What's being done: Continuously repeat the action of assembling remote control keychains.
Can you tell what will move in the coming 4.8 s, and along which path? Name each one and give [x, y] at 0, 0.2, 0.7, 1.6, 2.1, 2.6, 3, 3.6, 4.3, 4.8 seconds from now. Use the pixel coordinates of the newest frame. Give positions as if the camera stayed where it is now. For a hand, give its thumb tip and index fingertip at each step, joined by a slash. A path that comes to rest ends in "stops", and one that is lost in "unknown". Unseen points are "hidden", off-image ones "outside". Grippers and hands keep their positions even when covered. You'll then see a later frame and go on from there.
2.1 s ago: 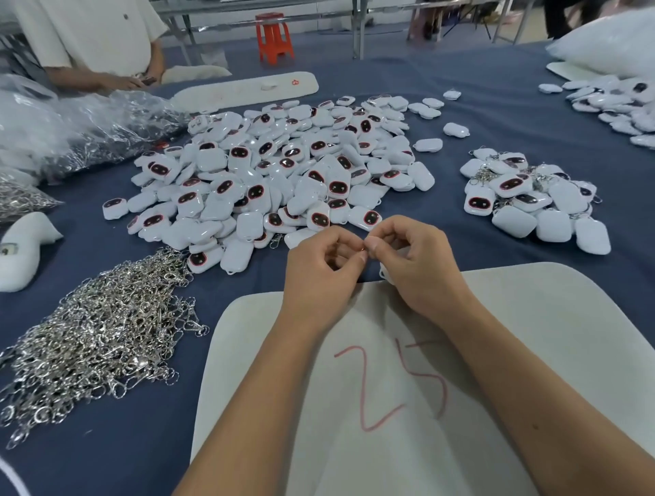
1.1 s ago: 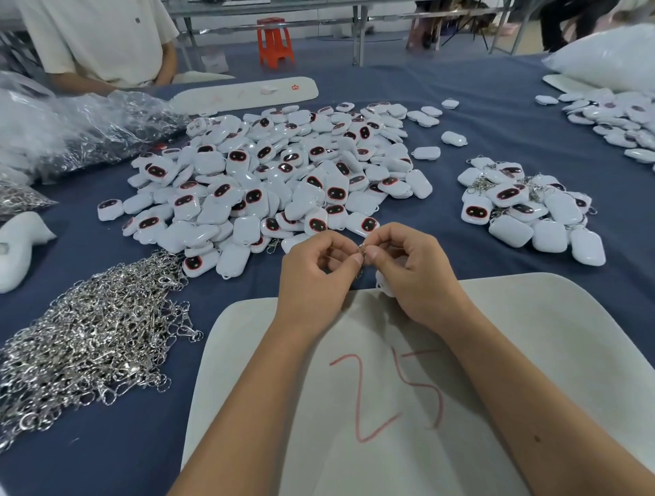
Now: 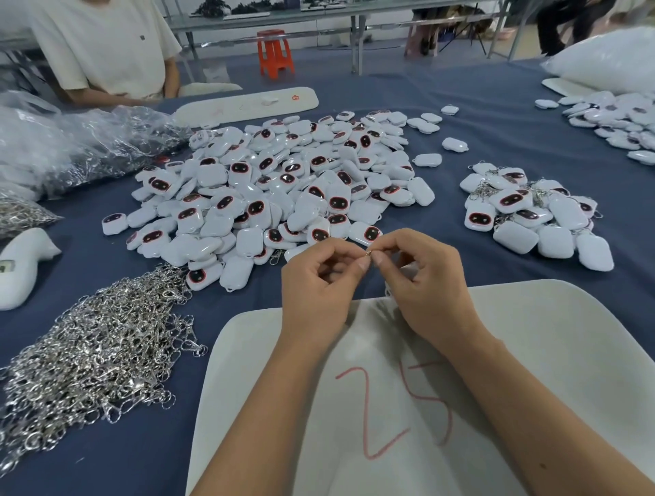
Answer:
white remote control fob: [401, 276] [400, 276] [395, 280] [387, 281] [383, 281] [380, 280] [391, 280] [397, 248] [393, 254] [393, 258]
metal keychain clasp: [369, 254] [370, 256] [371, 262] [376, 260] [378, 252] [376, 250] [378, 258] [375, 275] [373, 283] [379, 285]
left hand: [366, 261]/[368, 258] [365, 261]/[370, 262] [361, 261]/[367, 267] [366, 257]/[372, 265] [370, 252]/[378, 257] [362, 250]/[372, 257] [361, 257]/[369, 263] [363, 267]/[367, 274] [358, 273]/[369, 279] [356, 285]/[368, 282]
right hand: [378, 256]/[373, 256] [380, 254]/[376, 255] [380, 252]/[379, 256] [385, 249]/[384, 253] [389, 244]/[383, 249] [386, 243]/[382, 247] [399, 234]/[396, 242] [390, 239]/[394, 232] [387, 245]/[393, 242] [388, 251]/[387, 249]

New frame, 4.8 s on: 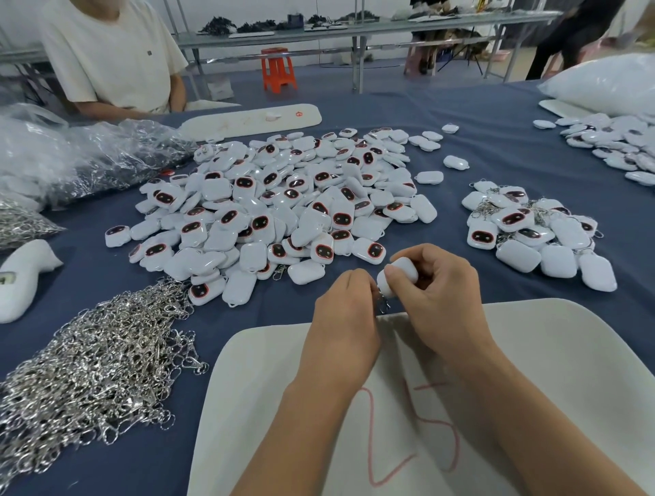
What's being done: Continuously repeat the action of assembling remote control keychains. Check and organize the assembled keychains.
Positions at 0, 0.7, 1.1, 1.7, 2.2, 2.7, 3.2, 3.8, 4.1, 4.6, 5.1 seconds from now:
white remote control fob: [397, 276] [402, 275] [400, 274] [409, 284] [403, 287] [412, 286] [414, 285] [413, 282] stops
metal keychain clasp: [384, 303] [380, 282] [376, 303] [375, 299] [373, 301] [374, 292] [375, 289] [373, 290] [374, 288] [374, 285] [382, 289]
left hand: [360, 303]/[373, 300] [365, 285]/[373, 294] [357, 291]/[370, 297] [358, 285]/[366, 280] [357, 287]/[357, 284] [365, 286]/[352, 283] [368, 287]/[365, 283] [363, 286]/[369, 291] [362, 282]/[371, 289] [362, 278]/[369, 286] [359, 273]/[365, 283]
right hand: [392, 269]/[392, 267] [401, 268]/[395, 267] [395, 267]/[394, 267] [397, 273]/[393, 282] [374, 287]/[376, 290] [386, 278]/[377, 276] [378, 283]/[379, 283] [379, 284]/[378, 283] [380, 283]/[379, 284] [381, 280]/[382, 280] [386, 274]/[384, 276]

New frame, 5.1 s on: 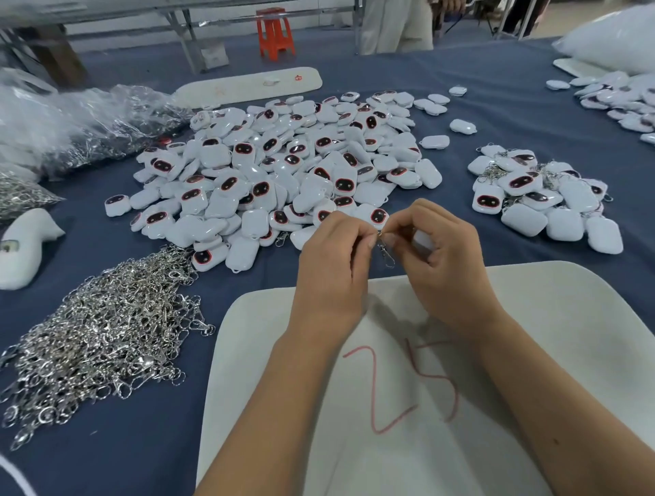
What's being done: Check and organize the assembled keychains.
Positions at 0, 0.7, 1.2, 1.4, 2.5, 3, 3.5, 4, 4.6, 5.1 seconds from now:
white remote control fob: [422, 241] [400, 264] [404, 244] [415, 229] [418, 236] [416, 238] [410, 232] [410, 229] [414, 259] [407, 283]
metal keychain clasp: [385, 252] [381, 238] [380, 244] [392, 249] [399, 259] [400, 270] [388, 251] [389, 247] [376, 262] [371, 245]
left hand: [362, 236]/[368, 246] [368, 227]/[376, 233] [365, 241]/[372, 249] [377, 257]/[385, 256] [385, 263]/[390, 266] [385, 269]/[388, 268] [378, 246]/[378, 254] [377, 247]/[381, 253] [366, 248]/[372, 251] [363, 240]/[370, 245]
right hand: [389, 237]/[388, 238] [386, 226]/[387, 233] [396, 230]/[405, 219] [401, 217]/[404, 211] [406, 220]/[417, 224] [405, 223]/[416, 227] [403, 217]/[414, 223] [404, 213]/[412, 219] [410, 227]/[412, 238] [377, 240]/[365, 244]

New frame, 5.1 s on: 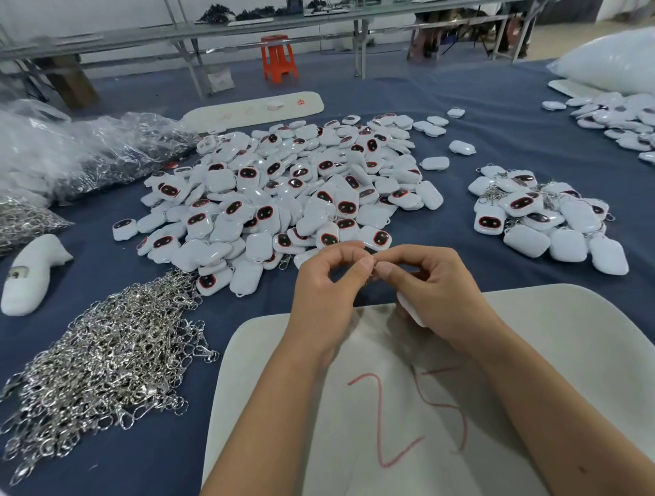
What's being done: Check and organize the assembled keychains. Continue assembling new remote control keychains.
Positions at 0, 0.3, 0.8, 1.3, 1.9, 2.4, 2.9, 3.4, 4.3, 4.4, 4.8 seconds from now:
white remote control fob: [411, 308] [417, 306] [418, 310] [412, 310] [409, 300] [417, 291] [422, 248] [420, 259] [413, 259] stops
metal keychain clasp: [374, 269] [380, 265] [379, 283] [377, 281] [380, 269] [380, 265] [390, 277] [393, 288] [392, 281] [391, 280] [386, 278]
left hand: [366, 264]/[373, 269] [373, 260]/[381, 265] [376, 268]/[382, 275] [366, 269]/[371, 277] [369, 266]/[374, 273] [363, 262]/[369, 270] [374, 267]/[379, 278] [382, 274]/[387, 283] [376, 270]/[383, 281] [379, 269]/[384, 280] [378, 277]/[389, 276]
right hand: [380, 264]/[368, 269] [382, 262]/[380, 269] [387, 272]/[391, 280] [382, 275]/[382, 283] [388, 267]/[387, 273] [411, 235]/[399, 259] [410, 237]/[412, 235] [412, 243]/[414, 250] [405, 242]/[409, 247] [409, 242]/[410, 246] [410, 241]/[411, 246]

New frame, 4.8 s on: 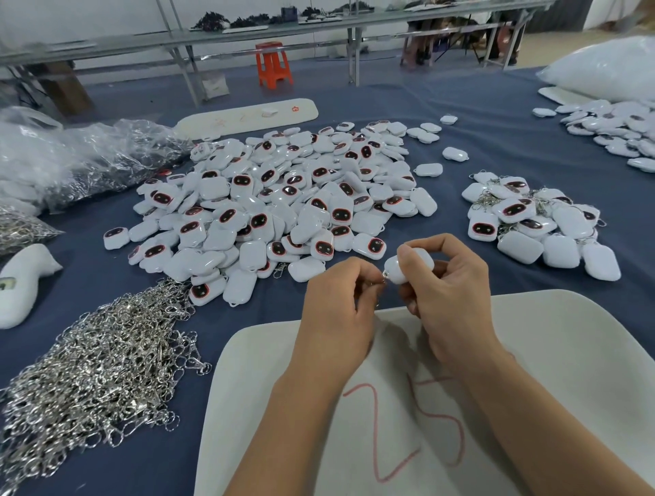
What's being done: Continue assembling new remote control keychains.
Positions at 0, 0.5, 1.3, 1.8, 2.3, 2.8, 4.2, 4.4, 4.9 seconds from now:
white remote control fob: [408, 265] [394, 268] [403, 263] [403, 260] [401, 263] [401, 263] [409, 256] [407, 253] [450, 239]
metal keychain clasp: [381, 286] [373, 303] [374, 275] [373, 271] [364, 273] [369, 275] [376, 266] [373, 263] [414, 240]
left hand: [373, 286]/[384, 285] [367, 287]/[376, 290] [370, 278]/[379, 282] [370, 276]/[376, 275] [362, 275]/[368, 280] [360, 273]/[369, 279] [364, 270]/[374, 277] [360, 268]/[378, 268] [405, 237]/[419, 241]
right hand: [405, 249]/[405, 253] [384, 257]/[394, 254] [399, 246]/[401, 253] [400, 244]/[401, 251] [396, 245]/[399, 253] [396, 247]/[401, 254] [414, 237]/[407, 242] [415, 236]/[403, 237] [472, 224]/[465, 235]

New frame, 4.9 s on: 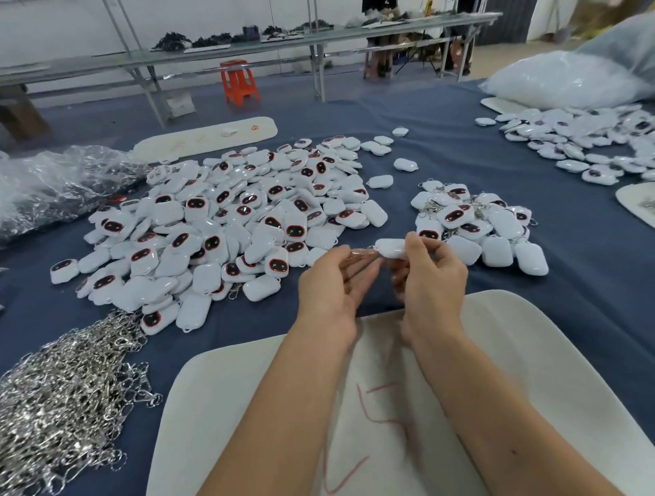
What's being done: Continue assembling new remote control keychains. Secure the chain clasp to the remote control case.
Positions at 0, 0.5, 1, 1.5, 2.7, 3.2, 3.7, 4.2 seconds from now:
white remote control fob: [393, 248] [412, 250] [430, 252] stops
metal keychain clasp: [362, 252] [385, 245] [407, 239] stops
white remote control fob: [261, 287] [261, 287] [228, 294] [183, 303] [343, 307] [346, 321] [353, 309] [360, 297]
left hand: [352, 250]/[365, 252] [367, 242]/[373, 242] [225, 284]/[215, 276] [151, 407]/[163, 374] [311, 292]/[303, 291] [303, 295]/[296, 290] [302, 299]/[304, 288] [320, 296]/[318, 300]
right hand: [412, 232]/[407, 243] [404, 249]/[409, 235] [256, 307]/[250, 281] [179, 296]/[199, 320] [319, 284]/[316, 294] [319, 306]/[309, 298] [331, 287]/[327, 292] [333, 291]/[326, 289]

